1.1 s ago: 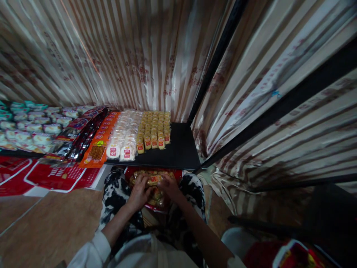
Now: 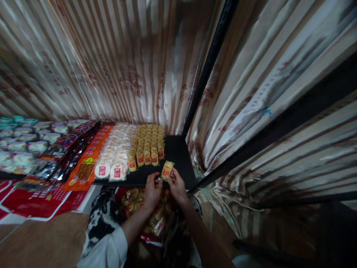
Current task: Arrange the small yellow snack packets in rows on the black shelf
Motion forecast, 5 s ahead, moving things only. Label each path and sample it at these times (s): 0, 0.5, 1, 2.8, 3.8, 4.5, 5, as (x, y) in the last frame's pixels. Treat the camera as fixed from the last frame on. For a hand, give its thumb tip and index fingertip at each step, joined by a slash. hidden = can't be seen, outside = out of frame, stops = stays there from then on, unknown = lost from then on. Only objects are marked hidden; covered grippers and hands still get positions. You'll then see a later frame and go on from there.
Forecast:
small yellow snack packet: (167, 170) (147, 163) stops
small yellow snack packet: hidden hidden hidden hidden (146, 203) (165, 166) (163, 157)
left hand: (160, 181)/(160, 175) (146, 179)/(146, 170) (145, 176)/(147, 167) unknown
right hand: (166, 176)/(167, 167) (150, 168)/(152, 161) (151, 167)/(149, 163) (143, 210)/(139, 204) (150, 206)/(146, 196) (167, 169)/(167, 164) (165, 159)/(165, 155)

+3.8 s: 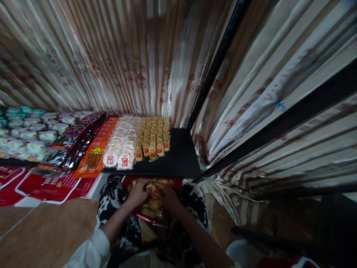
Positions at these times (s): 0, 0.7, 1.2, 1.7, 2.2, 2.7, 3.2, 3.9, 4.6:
small yellow snack packet: (153, 191) (172, 156) (169, 148) stops
left hand: (149, 189)/(153, 181) (168, 164)/(169, 156) (167, 161)/(166, 154) (166, 161)/(166, 154) (166, 162)/(165, 154) (157, 182)/(164, 179) (134, 190)/(136, 187) (137, 192)/(141, 190) (150, 193)/(153, 185)
right hand: (157, 193)/(153, 184) (173, 160)/(173, 155) (171, 150)/(171, 146) (169, 150)/(168, 145) (169, 151)/(171, 144) (170, 160)/(167, 157) (148, 195)/(143, 192) (147, 187)/(145, 190) (156, 182)/(157, 177)

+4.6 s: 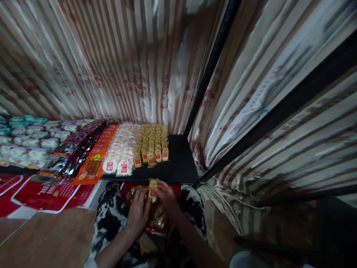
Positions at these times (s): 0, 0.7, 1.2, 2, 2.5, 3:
small yellow snack packet: (153, 190) (175, 139) (174, 131) (171, 129) stops
left hand: (149, 199)/(151, 190) (169, 141)/(173, 135) (172, 136)/(174, 132) (172, 136)/(173, 134) (174, 135)/(175, 134) (179, 152)/(183, 150)
right hand: (155, 187)/(156, 182) (176, 139)/(179, 134) (175, 133)/(176, 130) (173, 133)/(174, 130) (173, 134)/(174, 132) (180, 148)/(177, 145)

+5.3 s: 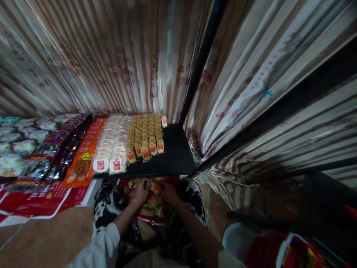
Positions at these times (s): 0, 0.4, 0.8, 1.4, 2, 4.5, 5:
small yellow snack packet: (155, 188) (156, 187) (163, 169) (173, 139) (169, 122) (164, 123) (164, 123)
left hand: (149, 184)/(150, 184) (151, 181)/(153, 180) (160, 164)/(163, 160) (170, 138)/(176, 131) (172, 125)/(173, 124) (156, 199)/(159, 195) unknown
right hand: (160, 190)/(154, 184) (161, 191)/(155, 185) (167, 174)/(163, 167) (176, 142)/(176, 138) (171, 127)/(170, 124) (162, 193)/(160, 187) (162, 192)/(161, 188)

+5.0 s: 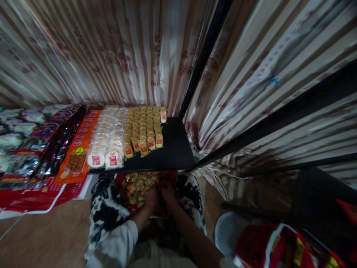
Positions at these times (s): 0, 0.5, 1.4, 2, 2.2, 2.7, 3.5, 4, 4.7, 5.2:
small yellow snack packet: hidden (154, 186) (158, 173) (166, 150) (169, 140) (168, 124) (165, 120) (166, 121) (164, 118) (164, 118)

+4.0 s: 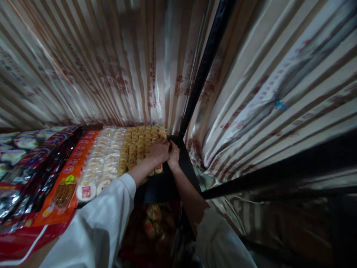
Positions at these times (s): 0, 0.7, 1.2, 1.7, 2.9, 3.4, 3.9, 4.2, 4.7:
small yellow snack packet: hidden hidden hidden (150, 238) (168, 144) (164, 142) stops
left hand: (168, 149)/(171, 148) (154, 238)/(160, 231) unknown
right hand: (168, 148)/(170, 142) (162, 227)/(156, 222) (161, 243)/(157, 242) (160, 226)/(157, 215) (172, 149)/(171, 144) (168, 147)/(166, 142) (169, 148)/(166, 145) (168, 148)/(166, 143) (168, 147)/(166, 141)

